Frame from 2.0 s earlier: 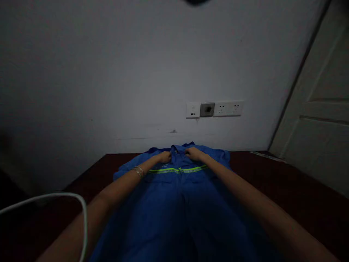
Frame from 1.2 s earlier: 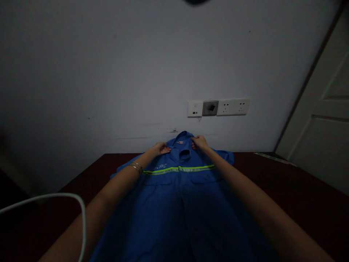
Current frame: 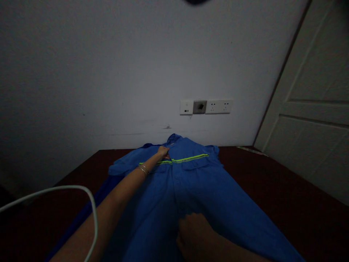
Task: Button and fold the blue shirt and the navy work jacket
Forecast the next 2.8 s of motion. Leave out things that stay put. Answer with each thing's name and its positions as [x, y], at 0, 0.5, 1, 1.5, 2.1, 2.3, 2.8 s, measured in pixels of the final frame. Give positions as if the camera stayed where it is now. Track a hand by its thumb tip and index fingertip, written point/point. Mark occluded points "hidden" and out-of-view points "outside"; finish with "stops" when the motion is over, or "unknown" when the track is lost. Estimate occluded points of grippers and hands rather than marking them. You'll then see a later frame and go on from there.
blue shirt with reflective stripe: [176, 193] [174, 194] [178, 200] [179, 198] [178, 203] [177, 207] [180, 217]
left hand: [171, 148]/[171, 152] [169, 150]/[169, 152] [135, 159]/[130, 161] unknown
right hand: [179, 237]/[184, 239] [195, 244]/[189, 244] [222, 167]/[223, 170] [220, 163]/[221, 165] [231, 176]/[232, 181] [236, 180]/[236, 184] [268, 222]/[271, 230]

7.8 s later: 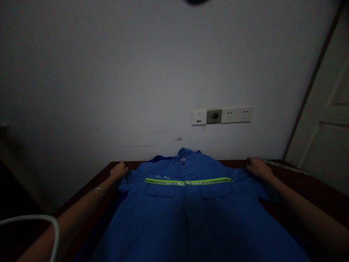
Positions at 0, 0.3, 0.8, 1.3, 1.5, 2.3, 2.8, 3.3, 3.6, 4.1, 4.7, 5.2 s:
blue shirt with reflective stripe: [187, 211] [187, 209] [186, 208] [186, 206] [185, 205] stops
left hand: [130, 168]/[127, 167] [163, 154]/[161, 155] [180, 158]/[177, 159] [179, 145]/[178, 148] [179, 142]/[178, 145] [172, 153]/[175, 150] [176, 158]/[179, 144] [178, 151]/[178, 150] [174, 145]/[175, 149] [173, 144]/[175, 146] [173, 144]/[174, 147] [174, 147]/[176, 149]
right hand: [247, 165]/[245, 162] [205, 150]/[203, 150] [188, 151]/[188, 151] [192, 143]/[192, 144] [193, 142]/[191, 143] [194, 146]/[192, 146] [196, 145]/[195, 146] [195, 146]/[194, 147] [196, 145]/[195, 146] [192, 153]/[189, 144] [194, 148]/[195, 151] [195, 145]/[194, 149]

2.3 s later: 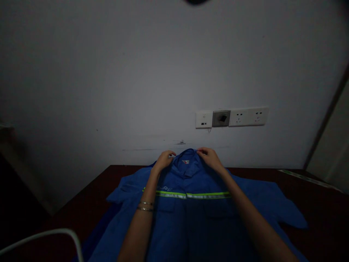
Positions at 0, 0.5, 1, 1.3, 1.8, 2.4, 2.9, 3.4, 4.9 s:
left hand: [172, 159]/[176, 156] [177, 166]/[181, 149] [179, 158]/[179, 157] [175, 151]/[176, 155] [174, 149]/[176, 151] [174, 150]/[175, 153] [175, 153]/[177, 155] [177, 153]/[172, 151] [186, 160]/[188, 158]
right hand: [197, 152]/[195, 152] [200, 152]/[199, 152] [199, 153]/[197, 153] [200, 152]/[198, 152] [195, 162]/[192, 150] [197, 155]/[199, 159] [198, 152]/[197, 156] [197, 156]/[196, 158] [189, 161]/[187, 157]

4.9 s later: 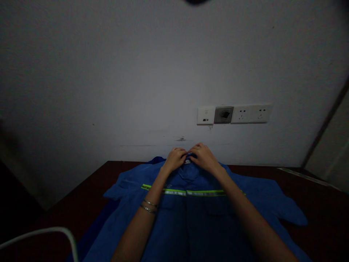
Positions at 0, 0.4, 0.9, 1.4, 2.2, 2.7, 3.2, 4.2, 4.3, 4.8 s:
blue shirt with reflective stripe: [187, 218] [187, 219] [187, 219] [187, 219] [188, 221] [187, 223] [188, 224] [188, 226] stops
left hand: [186, 156]/[189, 155] [170, 146]/[171, 144] [177, 154]/[173, 153] unknown
right hand: [190, 157]/[188, 154] [190, 156]/[189, 155] [191, 156]/[189, 156] [193, 154]/[191, 153] [193, 154]/[191, 153] [193, 155]/[190, 153] [181, 171]/[181, 169] [181, 170]/[179, 173] [184, 168]/[182, 172] [175, 174]/[176, 168]

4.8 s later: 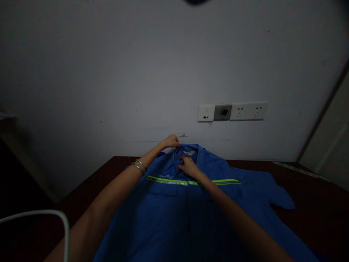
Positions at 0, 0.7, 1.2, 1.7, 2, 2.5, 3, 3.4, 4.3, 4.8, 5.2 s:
left hand: [179, 146]/[179, 147] [179, 144]/[183, 145] [180, 145]/[183, 145] [183, 149]/[184, 146] [194, 153]/[196, 148] [196, 148]/[196, 148] [195, 145]/[195, 145] [195, 145]/[196, 145] [193, 142]/[194, 143] [193, 144]/[194, 144] [195, 145]/[197, 145]
right hand: [178, 166]/[178, 161] [183, 160]/[185, 161] [195, 151]/[204, 147] [203, 153]/[203, 150] [203, 153]/[202, 150] [200, 155]/[207, 154] [201, 152]/[206, 154] [203, 157]/[205, 158] [208, 157]/[208, 155] [208, 153]/[208, 150] [205, 153]/[205, 149]

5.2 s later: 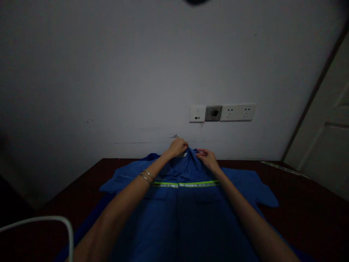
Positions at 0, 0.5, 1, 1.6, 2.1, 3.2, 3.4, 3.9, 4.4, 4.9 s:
left hand: [186, 147]/[188, 146] [196, 167]/[193, 167] [197, 162]/[196, 159] [196, 164]/[192, 155] [192, 161]/[190, 158] [170, 157]/[167, 159] [170, 155]/[167, 158] [172, 156]/[174, 154] [173, 151]/[172, 156] [173, 156]/[169, 157]
right hand: [196, 155]/[196, 150] [198, 154]/[196, 150] [186, 148]/[186, 144] [191, 144]/[188, 142] [191, 138]/[189, 137] [192, 150]/[192, 150] [191, 152]/[194, 153] [192, 148]/[194, 149] [194, 151]/[196, 150] [196, 156]/[196, 155]

